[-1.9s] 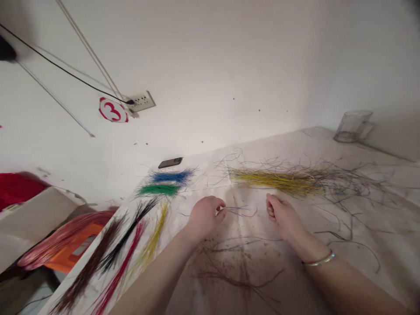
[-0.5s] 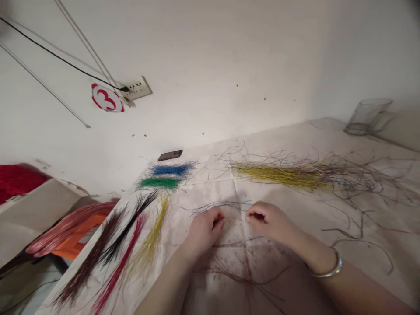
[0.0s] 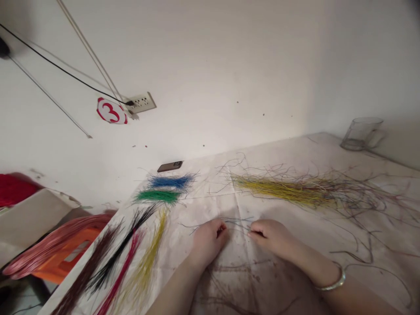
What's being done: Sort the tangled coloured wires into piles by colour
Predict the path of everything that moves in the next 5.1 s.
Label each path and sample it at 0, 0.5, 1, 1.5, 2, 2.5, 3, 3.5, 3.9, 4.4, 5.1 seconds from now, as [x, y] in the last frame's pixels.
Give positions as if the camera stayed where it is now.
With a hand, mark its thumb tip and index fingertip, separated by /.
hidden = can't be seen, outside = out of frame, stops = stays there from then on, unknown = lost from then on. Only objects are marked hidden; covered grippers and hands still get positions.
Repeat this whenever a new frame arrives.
thin brown wire: [239, 227] [239, 226] [238, 226] [239, 226] [238, 230] [239, 226] [239, 226] [242, 226] [241, 234] [245, 235] [239, 231]
left hand: [225, 231]/[225, 234] [226, 231]/[226, 234] [226, 230]/[225, 233] [225, 229]/[225, 233] [226, 227]/[224, 232] [223, 228]/[224, 232] [223, 231]/[224, 234] [219, 229]/[219, 234] [213, 228]/[213, 232] [211, 231]/[212, 235] [206, 231]/[208, 231]
right hand: [250, 234]/[261, 242] [250, 233]/[261, 242] [250, 232]/[261, 241] [249, 231]/[260, 239] [248, 238]/[256, 241] [251, 228]/[265, 236] [252, 227]/[264, 235] [262, 215]/[267, 226] [273, 239]/[280, 248] [282, 236]/[286, 244] [282, 218]/[284, 227]

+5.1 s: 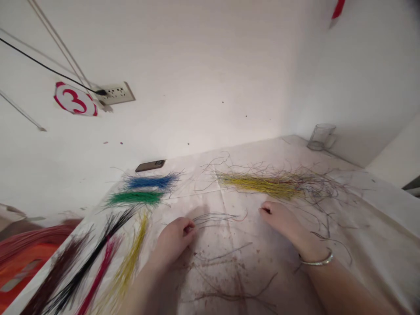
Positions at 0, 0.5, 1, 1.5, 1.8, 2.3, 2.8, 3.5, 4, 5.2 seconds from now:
thin brown wire: [225, 226] [228, 230] [237, 230] [237, 230] [237, 230] [237, 230] hidden hidden hidden hidden
thin dark brown wire: hidden hidden hidden [243, 200] [244, 210] [234, 232] [248, 218] [233, 277] [239, 268] [225, 255]
left hand: [192, 229]/[194, 230] [197, 222]/[198, 224] [243, 187]/[238, 180] [246, 195]/[243, 201] [248, 211]/[245, 218] [219, 229]/[215, 240] [249, 219]/[252, 224] [214, 295]/[219, 296] [223, 281]/[224, 260] [243, 195]/[243, 191]
right hand: [263, 210]/[264, 218] [253, 206]/[251, 211] [250, 211]/[249, 215] [250, 196]/[251, 212] [253, 198]/[249, 211] [258, 193]/[250, 200] [252, 203]/[239, 207] [261, 195]/[255, 200] [256, 198]/[254, 203] [259, 195]/[255, 200]

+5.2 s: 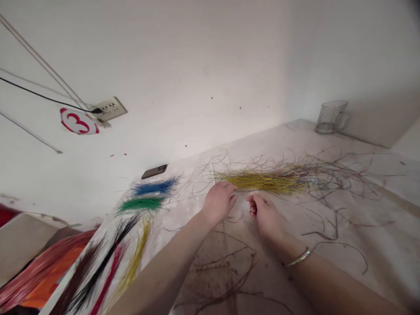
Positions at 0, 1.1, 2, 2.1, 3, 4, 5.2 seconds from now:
thin yellow wire: hidden [255, 172] [228, 220] [222, 233] [122, 299] hidden hidden
left hand: [236, 196]/[237, 191] [235, 164]/[235, 168] [208, 225]/[207, 234] [196, 232]/[195, 242] [120, 266]/[124, 265] [217, 200]/[220, 198] [236, 191]/[237, 193]
right hand: [253, 194]/[249, 201] [248, 194]/[245, 200] [246, 194]/[252, 216] [243, 197]/[251, 218] [240, 211]/[245, 224] [236, 211]/[238, 221] [242, 196]/[243, 193]

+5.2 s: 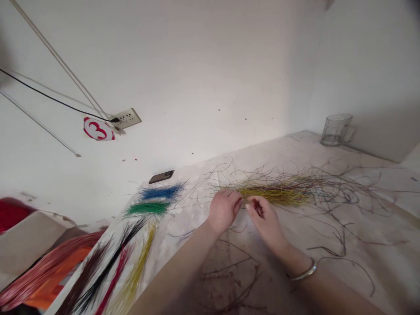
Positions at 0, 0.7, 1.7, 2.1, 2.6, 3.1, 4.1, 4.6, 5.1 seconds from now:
thin black wire: [259, 197] [254, 198] [237, 231] [213, 234] [225, 239] [208, 212] [214, 205] [190, 216] [219, 230]
left hand: [241, 200]/[242, 202] [228, 195]/[229, 198] [219, 227]/[220, 238] [184, 248]/[183, 262] [212, 251]/[219, 244] [194, 227]/[200, 226] [205, 222]/[205, 224] [184, 198]/[182, 202] [214, 214]/[211, 219]
right hand: [247, 205]/[248, 202] [267, 195]/[256, 196] [265, 196]/[262, 203] [260, 200]/[258, 209] [237, 223]/[235, 233] [240, 216]/[237, 225] [236, 220]/[234, 228] [237, 221]/[235, 229] [232, 228]/[224, 237]

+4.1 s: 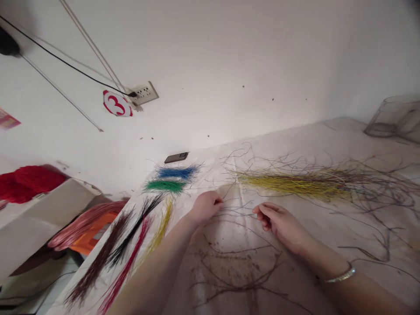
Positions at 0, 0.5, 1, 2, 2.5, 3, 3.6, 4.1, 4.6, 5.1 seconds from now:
thin black wire: [231, 189] [209, 197] [242, 214] [109, 233] [133, 230] hidden hidden hidden hidden hidden
thin yellow wire: hidden hidden hidden hidden hidden hidden [289, 177] [247, 206] [246, 234] [162, 255]
left hand: [221, 204]/[221, 206] [204, 178]/[201, 182] [238, 198]/[233, 202] [111, 198]/[108, 203] [141, 211]/[139, 212] [252, 192]/[253, 192] [263, 174]/[263, 177] [241, 193]/[237, 196] [236, 243]/[237, 249] [170, 242]/[170, 251]
right hand: [258, 206]/[255, 214] [259, 207]/[255, 214] [256, 213]/[245, 221] [253, 221]/[250, 231] [253, 221]/[250, 230] [252, 216]/[249, 224] [251, 213]/[249, 221] [255, 211]/[251, 220] [254, 226]/[247, 233] [260, 213]/[253, 220]

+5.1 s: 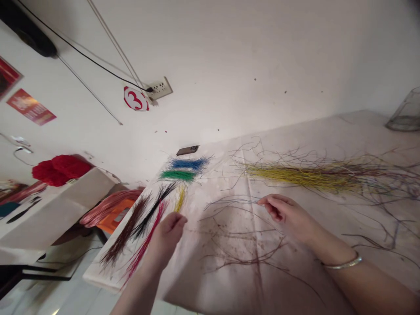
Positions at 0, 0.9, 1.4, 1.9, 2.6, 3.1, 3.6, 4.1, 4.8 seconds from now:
thin yellow wire: hidden hidden [281, 174] [275, 178] [224, 209] [166, 235] [167, 232] [166, 238] hidden
left hand: [185, 219]/[185, 227] [228, 200]/[229, 200] [257, 172]/[257, 173] [260, 180]/[256, 185] [201, 219]/[201, 227] [153, 239]/[156, 245] [161, 222]/[157, 228] [161, 226]/[163, 228] [172, 228]/[174, 217]
right hand: [266, 199]/[260, 205] [265, 197]/[261, 205] [263, 195]/[258, 201] [267, 188]/[261, 198] [276, 186]/[271, 187] [275, 191]/[274, 192] [274, 194]/[272, 194] stops

